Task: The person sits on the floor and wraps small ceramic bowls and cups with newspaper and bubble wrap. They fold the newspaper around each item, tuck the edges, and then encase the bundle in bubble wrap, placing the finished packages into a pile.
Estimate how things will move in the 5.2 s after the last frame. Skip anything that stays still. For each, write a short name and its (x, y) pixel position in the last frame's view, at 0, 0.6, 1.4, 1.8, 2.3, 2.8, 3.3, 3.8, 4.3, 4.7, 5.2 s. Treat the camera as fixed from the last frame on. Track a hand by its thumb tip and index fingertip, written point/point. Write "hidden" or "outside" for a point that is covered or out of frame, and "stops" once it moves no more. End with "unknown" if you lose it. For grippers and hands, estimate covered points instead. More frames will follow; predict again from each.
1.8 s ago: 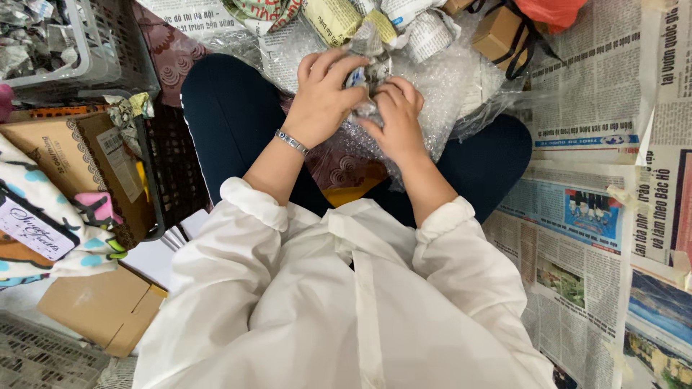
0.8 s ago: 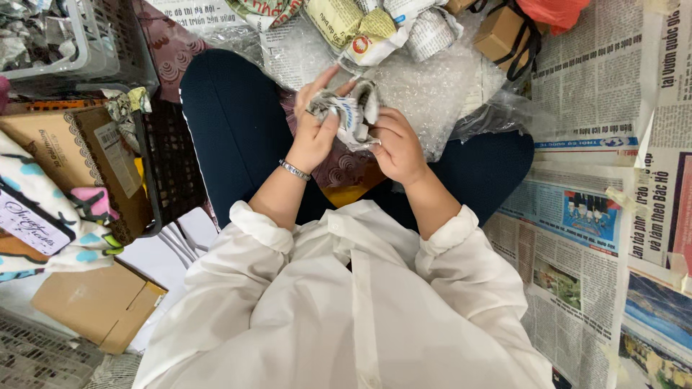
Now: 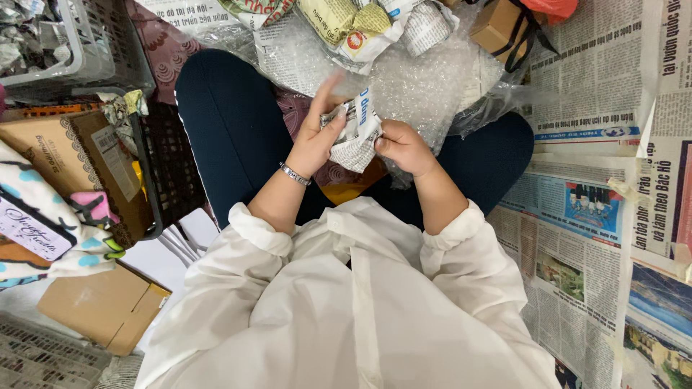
small cup wrapped in newspaper: (354, 134) (355, 136) (358, 137) (358, 138) (360, 138) (358, 139) (395, 60) (356, 38) (357, 42) (362, 131) (351, 143)
left hand: (341, 120)/(337, 88) (346, 116)/(345, 115) (349, 113)/(350, 126) (349, 113)/(352, 126) (351, 112)/(349, 115) (347, 113)/(352, 115) (346, 47)/outside (329, 40)/outside (312, 16)/outside (361, 136)/(358, 105) (341, 115)/(360, 111)
right hand: (376, 143)/(366, 138) (375, 129)/(366, 129) (375, 111)/(368, 102) (369, 115)/(364, 111) (372, 112)/(363, 110) (358, 129)/(358, 117) (406, 26)/(401, 21) (359, 27)/(369, 19) (367, 32)/(375, 28) (383, 121)/(381, 112) (359, 127)/(364, 133)

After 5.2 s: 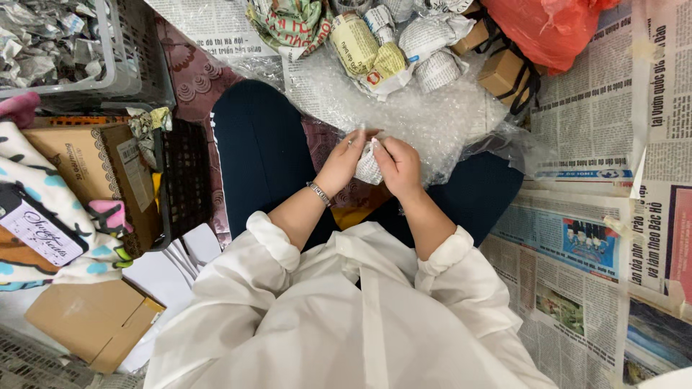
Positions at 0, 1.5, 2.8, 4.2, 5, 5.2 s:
small cup wrapped in newspaper: (369, 161) (338, 131) (360, 159) (363, 164) stops
left hand: (361, 134)/(378, 132) (314, 114)/(331, 106) (354, 130)/(366, 130) (365, 133)/(356, 108) stops
right hand: (378, 147)/(382, 153) (357, 74)/(364, 31) (371, 143)/(364, 126) (354, 167)/(351, 128) (354, 160)/(353, 133) (360, 157)/(358, 136)

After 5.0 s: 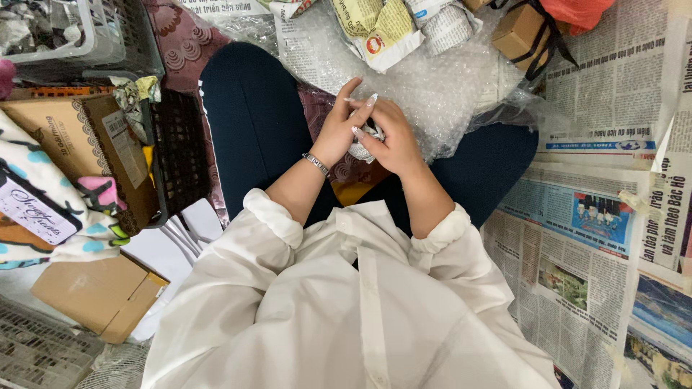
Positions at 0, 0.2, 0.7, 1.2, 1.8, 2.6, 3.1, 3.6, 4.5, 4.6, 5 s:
small cup wrapped in newspaper: (365, 140) (366, 138) (373, 129) (377, 125) (378, 126) (390, 82) (395, 89) (395, 86) (399, 113) stops
left hand: (370, 106)/(360, 79) (365, 105)/(362, 80) (363, 105)/(366, 81) (374, 113)/(367, 81) (377, 115)/(369, 77) (401, 87)/(394, 48) (404, 98)/(401, 55) (406, 97)/(402, 54) (357, 91)/(359, 97) (363, 86)/(363, 99) (377, 100)/(374, 106)
right hand: (356, 134)/(355, 105) (362, 132)/(361, 109) (387, 117)/(378, 103) (396, 105)/(383, 96) (395, 107)/(381, 102) (415, 67)/(402, 56) (417, 79)/(406, 65) (419, 73)/(407, 62) (432, 86)/(412, 87) stops

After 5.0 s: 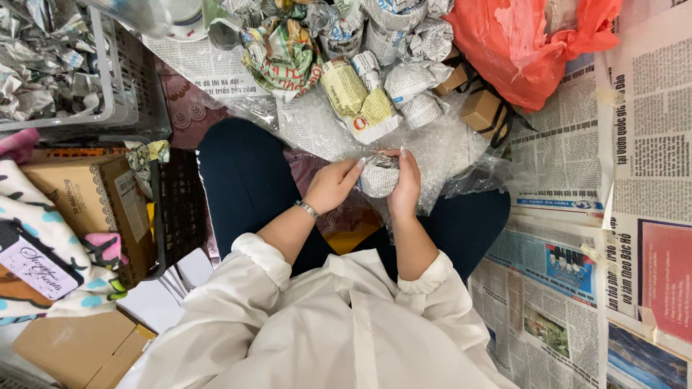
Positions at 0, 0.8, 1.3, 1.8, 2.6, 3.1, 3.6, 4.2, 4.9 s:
small cup wrapped in newspaper: (378, 175) (483, 234) (517, 248) (522, 250) stops
left hand: (360, 166)/(358, 169) (483, 239)/(489, 212) (513, 242)/(520, 227) (513, 247)/(517, 225) (521, 238)/(525, 234) (520, 235)/(522, 233) (524, 243)/(524, 236) (521, 240)/(522, 235) (523, 233)/(519, 236)
right hand: (405, 154)/(389, 155) (514, 240)/(502, 230) (558, 262)/(552, 249) (555, 260)/(554, 253) (562, 275)/(556, 261) (560, 274)/(555, 260) (562, 267)/(555, 249) (563, 263)/(558, 245) (556, 259)/(559, 240)

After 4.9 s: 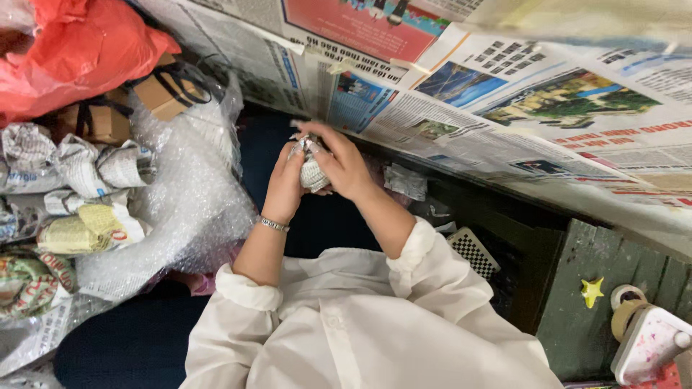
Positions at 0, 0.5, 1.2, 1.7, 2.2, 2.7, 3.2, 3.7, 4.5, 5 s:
left hand: (298, 150)/(311, 147) (295, 152)/(309, 145) (302, 153)/(313, 147) (306, 157)/(311, 145) (301, 153)/(311, 146) (301, 153)/(314, 149) (304, 156)/(313, 151) (308, 160)/(314, 151) (308, 161)/(314, 150) (323, 169)/(311, 154)
right hand: (317, 147)/(305, 130) (325, 138)/(306, 140) (304, 161)/(301, 135) (304, 161)/(301, 149) (311, 154)/(304, 146) (317, 153)/(308, 144) (315, 153)/(309, 142) (319, 150)/(310, 143) (320, 151)/(312, 140) (334, 134)/(314, 136)

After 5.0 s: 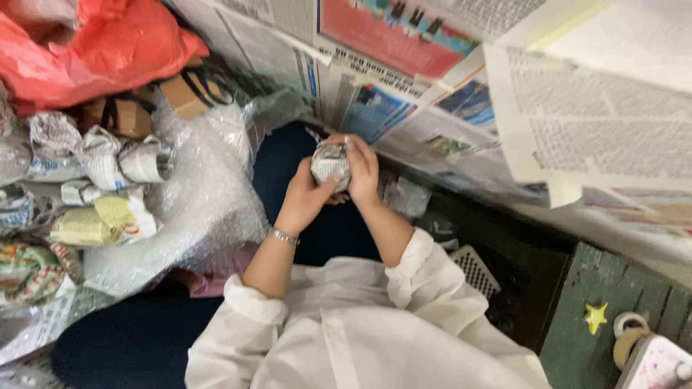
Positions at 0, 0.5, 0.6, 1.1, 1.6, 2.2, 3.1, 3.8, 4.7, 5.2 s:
small cup wrapped in newspaper: (330, 165) (333, 162) (334, 164) (335, 166) (335, 166) (335, 167) (328, 183) (338, 178) (362, 160) (351, 162)
left hand: (339, 175)/(327, 160) (345, 183)/(327, 163) (345, 187)/(328, 164) (343, 191)/(327, 172) (344, 191)/(324, 169) (347, 194)/(327, 163) (316, 159)/(332, 149) (329, 157)/(340, 152) (375, 170)/(358, 134) (336, 146)/(351, 130)
right hand: (351, 142)/(332, 143) (356, 136)/(335, 140) (355, 136)/(335, 141) (355, 132)/(335, 141) (353, 134)/(333, 142) (355, 142)/(337, 144) (329, 182)/(329, 166) (337, 171)/(335, 158) (385, 132)/(368, 134) (362, 155)/(354, 135)

